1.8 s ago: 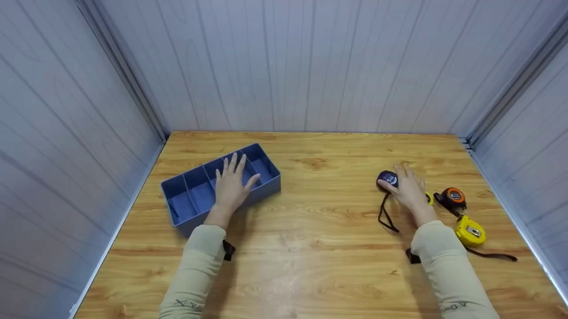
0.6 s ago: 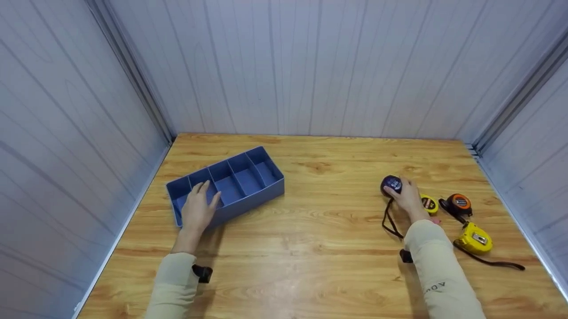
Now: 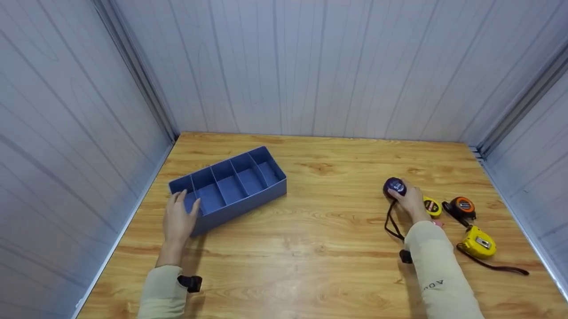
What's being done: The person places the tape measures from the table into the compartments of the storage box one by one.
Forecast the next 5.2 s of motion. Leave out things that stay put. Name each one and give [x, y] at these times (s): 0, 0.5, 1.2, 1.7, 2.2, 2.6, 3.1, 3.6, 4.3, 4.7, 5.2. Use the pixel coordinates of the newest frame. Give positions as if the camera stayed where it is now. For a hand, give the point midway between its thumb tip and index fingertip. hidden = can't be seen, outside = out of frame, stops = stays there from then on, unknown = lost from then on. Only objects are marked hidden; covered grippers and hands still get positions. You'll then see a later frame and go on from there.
blue compartment storage box: [229, 190] [229, 190] [229, 190] [229, 190] [229, 189] [231, 188] [240, 186] [253, 186] [272, 187] [281, 188] [295, 189]
left hand: [189, 193] [178, 201] [176, 210] [174, 214] [175, 215] [178, 213] [187, 209] [198, 207] [216, 201] [224, 199] [238, 198]

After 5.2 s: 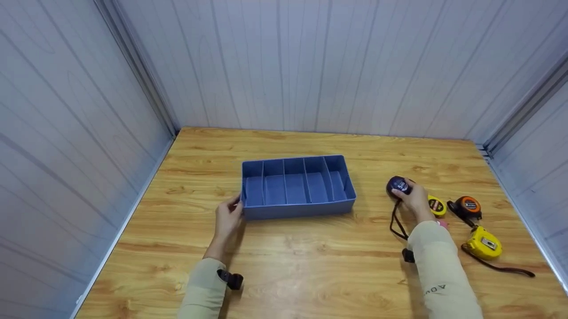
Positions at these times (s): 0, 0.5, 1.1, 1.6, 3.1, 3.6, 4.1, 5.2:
blue compartment storage box: [297, 187] [312, 191] [324, 197] stops
dark blue tape measure: [398, 187] [398, 187] [398, 187] [398, 187] [398, 187] [398, 191] [400, 192] [385, 196]
left hand: [238, 195] [252, 196] [262, 199] stops
right hand: [397, 181] [397, 182] [397, 182] [397, 182] [395, 183] [396, 187] [398, 188] [382, 194]

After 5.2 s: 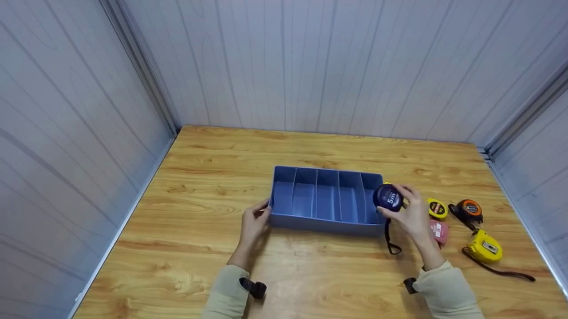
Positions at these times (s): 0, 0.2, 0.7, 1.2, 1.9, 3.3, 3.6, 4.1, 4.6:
dark blue tape measure: [387, 198] [379, 200] [358, 205] [340, 205] [317, 201] [291, 192] [288, 190] [286, 189] [283, 190]
right hand: [384, 196] [374, 198] [352, 202] [335, 202] [313, 198] [284, 187] [282, 186] [280, 186] [277, 187]

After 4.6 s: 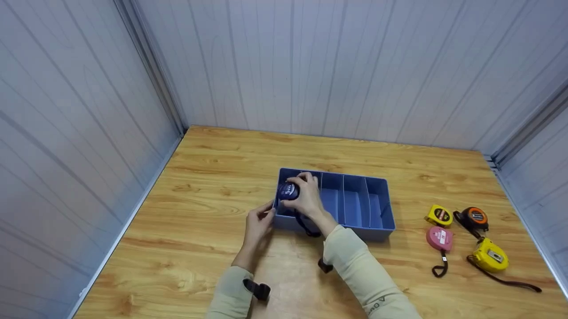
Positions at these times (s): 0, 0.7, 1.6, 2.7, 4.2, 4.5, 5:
dark blue tape measure: [288, 192] [287, 195] [285, 204] stops
right hand: [281, 189] [278, 193] [295, 185] [329, 195] [389, 222] [406, 224] [427, 226]

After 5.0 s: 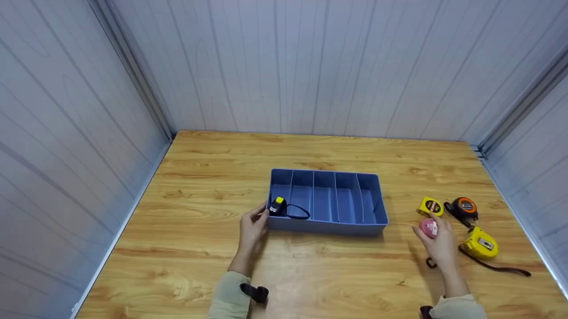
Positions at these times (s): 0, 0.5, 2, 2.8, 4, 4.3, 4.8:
pink tape measure: [431, 229] [431, 228] [431, 229] [429, 227] [402, 217] [390, 216] [372, 213]
right hand: [419, 219] [430, 220] [429, 225] [427, 222] [400, 213] [387, 212] [368, 209]

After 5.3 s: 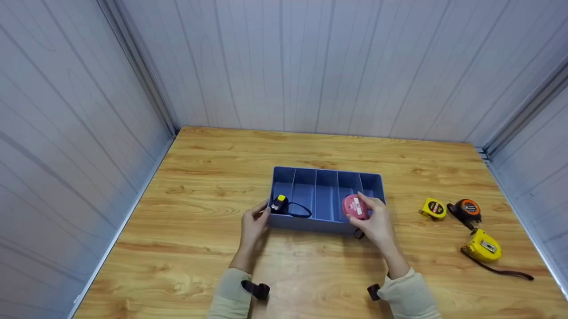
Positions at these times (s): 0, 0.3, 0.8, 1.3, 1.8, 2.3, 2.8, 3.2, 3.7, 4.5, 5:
pink tape measure: [355, 207] [344, 204] [331, 198] [318, 194] [309, 191] [306, 190] [303, 193] [303, 194] stops
right hand: [351, 204] [339, 200] [326, 194] [314, 190] [304, 188] [301, 188] [300, 191] [299, 193] [299, 195] [302, 193] [308, 193]

